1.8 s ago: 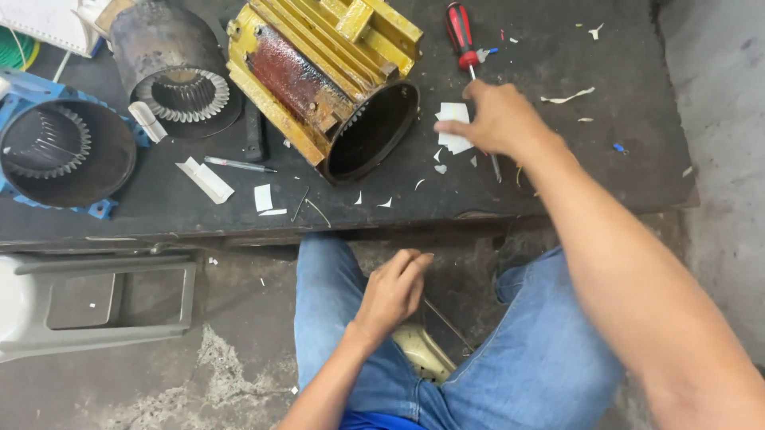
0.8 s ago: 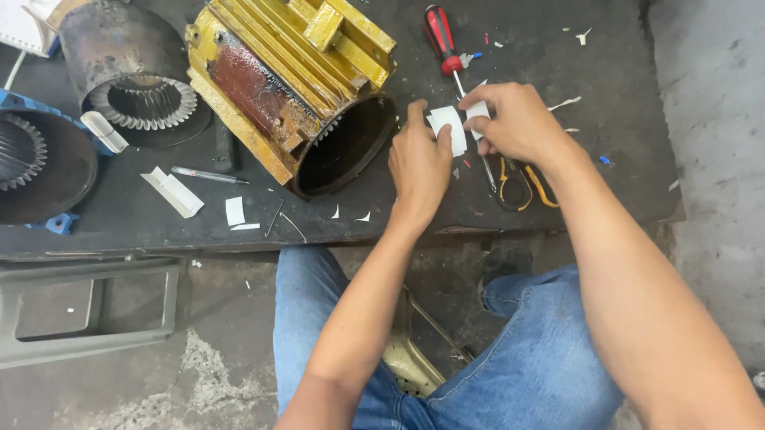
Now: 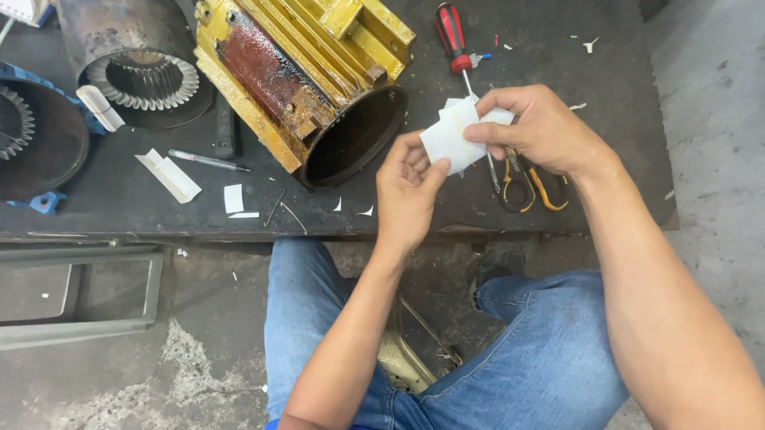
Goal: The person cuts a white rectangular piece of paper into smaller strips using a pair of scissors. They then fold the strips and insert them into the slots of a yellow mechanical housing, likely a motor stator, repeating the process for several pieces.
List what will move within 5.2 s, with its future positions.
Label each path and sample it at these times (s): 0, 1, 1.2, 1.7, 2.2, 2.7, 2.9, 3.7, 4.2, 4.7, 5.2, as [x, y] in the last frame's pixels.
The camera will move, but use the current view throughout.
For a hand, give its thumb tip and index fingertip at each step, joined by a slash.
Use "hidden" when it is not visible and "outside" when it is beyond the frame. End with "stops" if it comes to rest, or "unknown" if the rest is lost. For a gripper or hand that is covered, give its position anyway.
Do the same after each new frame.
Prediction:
orange and black scissors: [519, 170] [519, 170] [519, 170] [519, 170] [519, 170] [519, 170] [519, 170] [519, 170] [512, 153] [619, 194] [387, 325]
narrow white paper piece: [493, 118] [477, 130] [504, 112] [511, 115] [414, 231] [403, 226] [376, 226] [390, 225] [368, 232] [344, 253] [356, 273]
wide white paper piece: [452, 140] [418, 171] [436, 290] hidden hidden hidden hidden hidden hidden hidden hidden
left hand: [450, 160]/[438, 132] [424, 183]/[409, 167] [433, 301]/[433, 283] [373, 250]/[382, 245] [396, 252]/[396, 229] [400, 246]/[402, 243] [378, 231]/[381, 224] [394, 230]/[399, 223] [368, 229]/[376, 211] [356, 244]/[358, 257] [376, 277]/[364, 304]
right hand: [461, 136]/[465, 131] [453, 146]/[449, 146] [494, 118]/[481, 120] [501, 124]/[486, 120] [424, 235]/[419, 237] [408, 212]/[396, 201] [392, 213]/[378, 194] [403, 216]/[405, 212] [517, 188]/[546, 159] [576, 268]/[607, 178] [418, 387]/[402, 311]

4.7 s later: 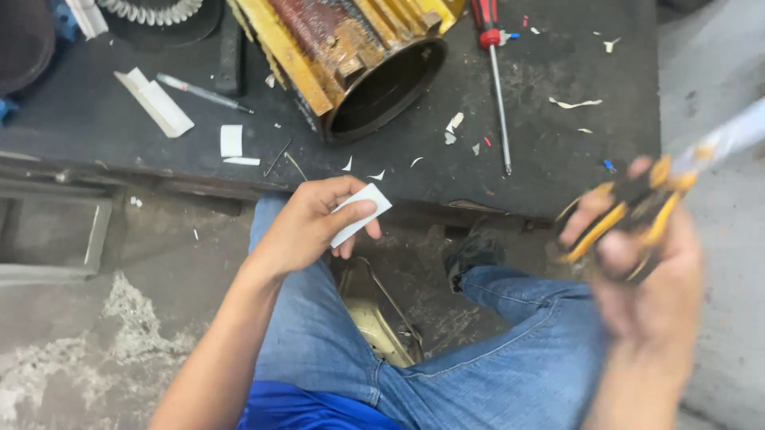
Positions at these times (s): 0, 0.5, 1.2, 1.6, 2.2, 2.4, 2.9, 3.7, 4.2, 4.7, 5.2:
orange and black scissors: [669, 182] [421, 288] [421, 287] [421, 286] [421, 285] [419, 285] [420, 283] [504, 232] [452, 263] [460, 197] [490, 47]
narrow white paper piece: [361, 213] [381, 233] [381, 234] [383, 234] [381, 233] [380, 232] [378, 232] [412, 275] [408, 258] [407, 233] [386, 98]
left hand: [376, 205]/[374, 219] [403, 239]/[386, 265] [401, 240]/[386, 262] [404, 241]/[384, 266] [401, 239]/[380, 264] [399, 239]/[375, 266] [400, 239]/[376, 264] [416, 293]/[416, 291] [439, 276]/[428, 221] [433, 254]/[424, 196] [404, 111]/[398, 121]
right hand: [600, 252]/[635, 170] [434, 353]/[409, 280] [429, 354]/[413, 278] [428, 352]/[414, 276] [424, 349]/[416, 276] [421, 349]/[415, 275] [418, 347]/[415, 275] [458, 284]/[481, 240] [428, 304]/[443, 250] [425, 240]/[454, 190] [448, 99]/[465, 53]

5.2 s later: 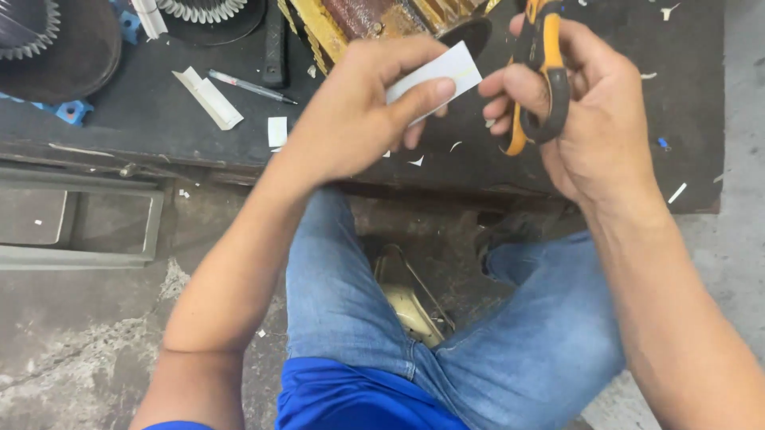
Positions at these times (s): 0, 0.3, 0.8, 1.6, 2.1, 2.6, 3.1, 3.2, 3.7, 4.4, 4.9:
orange and black scissors: [544, 24] [511, 75] [503, 121] [455, 200] stops
narrow white paper piece: [435, 81] [439, 124] [403, 121] [394, 138] stops
left hand: [453, 94]/[447, 104] [465, 141]/[453, 136] [427, 124]/[430, 122] [418, 140]/[412, 136] [425, 143]/[417, 135] [426, 144]/[416, 133] [427, 144]/[417, 131] [426, 144]/[416, 130] [426, 143]/[418, 134] stops
right hand: [497, 80]/[513, 31] [467, 136]/[493, 76] [474, 178]/[480, 131] [444, 251]/[438, 198] stops

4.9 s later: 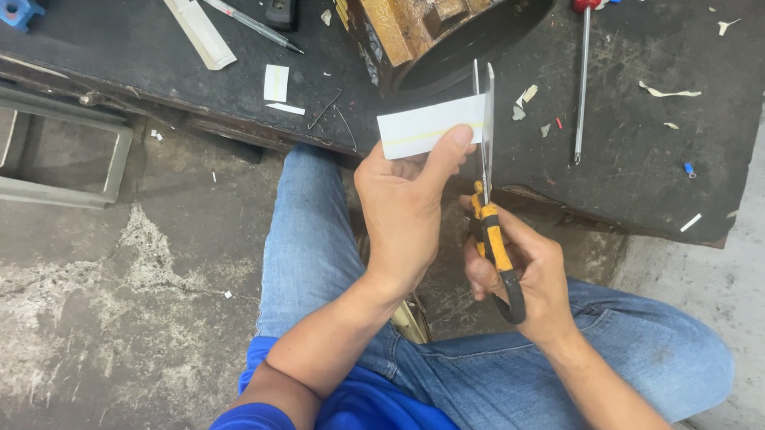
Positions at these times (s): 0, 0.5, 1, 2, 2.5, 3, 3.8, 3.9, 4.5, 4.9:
orange and black scissors: [485, 204] [486, 201] [484, 200] [605, 146] [543, 133] [523, 135] [500, 159] [502, 149] [484, 223] [479, 215]
narrow white paper piece: [432, 125] [434, 129] [431, 129] [479, 161] [452, 165] [494, 170] [501, 228] [499, 212] [442, 67] [458, 90]
left hand: [462, 133]/[454, 125] [466, 133]/[457, 121] [464, 133]/[457, 124] [507, 177]/[504, 148] [476, 190]/[483, 171] [456, 213]/[486, 158] [492, 248]/[476, 253] [487, 234]/[450, 239] [454, 99]/[452, 124] [467, 119]/[456, 154]
right hand: [469, 261]/[463, 199] [466, 257]/[465, 198] [461, 256]/[467, 197] [535, 196]/[572, 142] [491, 196]/[528, 124] [512, 199]/[520, 116] [564, 205]/[510, 140] [556, 197]/[511, 129] [462, 275]/[463, 207] [459, 268]/[459, 206]

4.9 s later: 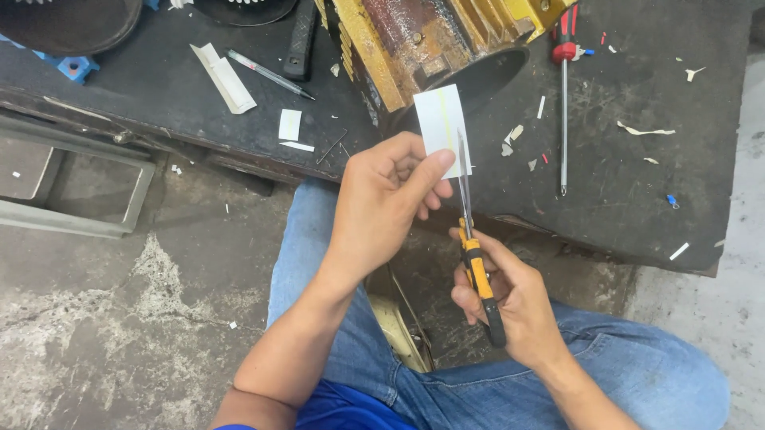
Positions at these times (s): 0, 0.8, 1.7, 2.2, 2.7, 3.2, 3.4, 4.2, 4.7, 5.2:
orange and black scissors: [469, 240] [465, 233] [467, 230] [461, 231] [462, 227] [463, 226] [465, 220] [462, 220] [466, 221] [569, 164]
narrow white paper piece: [442, 131] [444, 129] [449, 122] [435, 127] [441, 132] [441, 142] [443, 148] [440, 156] [445, 161] [432, 156]
left hand: [450, 156]/[443, 185] [453, 151]/[442, 188] [459, 143]/[445, 180] [441, 118]/[418, 152] [446, 121]/[423, 160] [447, 131]/[437, 162] [447, 140]/[437, 169] [448, 143]/[431, 180] [447, 160]/[435, 181] [430, 161]/[431, 170]
right hand: [451, 288]/[451, 232] [452, 286]/[449, 226] [447, 276]/[451, 223] [448, 280]/[448, 226] [447, 276]/[449, 220] [451, 271]/[448, 218] [454, 269]/[447, 214] [447, 265]/[444, 211] [447, 270]/[451, 207] [530, 211]/[568, 158]

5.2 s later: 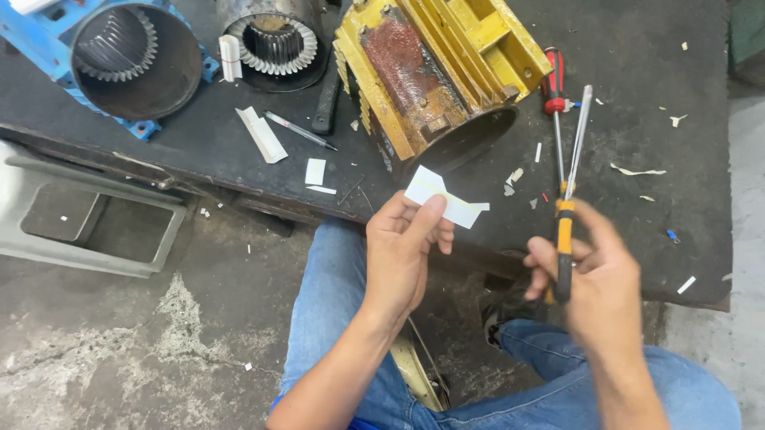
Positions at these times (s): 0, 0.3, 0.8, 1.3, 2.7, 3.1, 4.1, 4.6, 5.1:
orange and black scissors: [565, 203] [555, 208] [549, 202] stops
narrow white paper piece: [442, 198] [444, 202] [440, 190] [478, 187] [447, 211] [451, 147] [451, 141] [450, 140] hidden
left hand: [441, 202]/[441, 210] [446, 210]/[441, 207] [446, 200]/[440, 196] [470, 232]/[468, 203] [424, 188]/[423, 196] [355, 140]/[362, 144] [373, 145]/[376, 148] stops
right hand: [533, 245]/[566, 198] [561, 243]/[570, 214] [492, 203]/[469, 189] [486, 170]/[484, 176] [426, 207]/[426, 191] [435, 143]/[437, 144] [442, 142]/[446, 149] stops

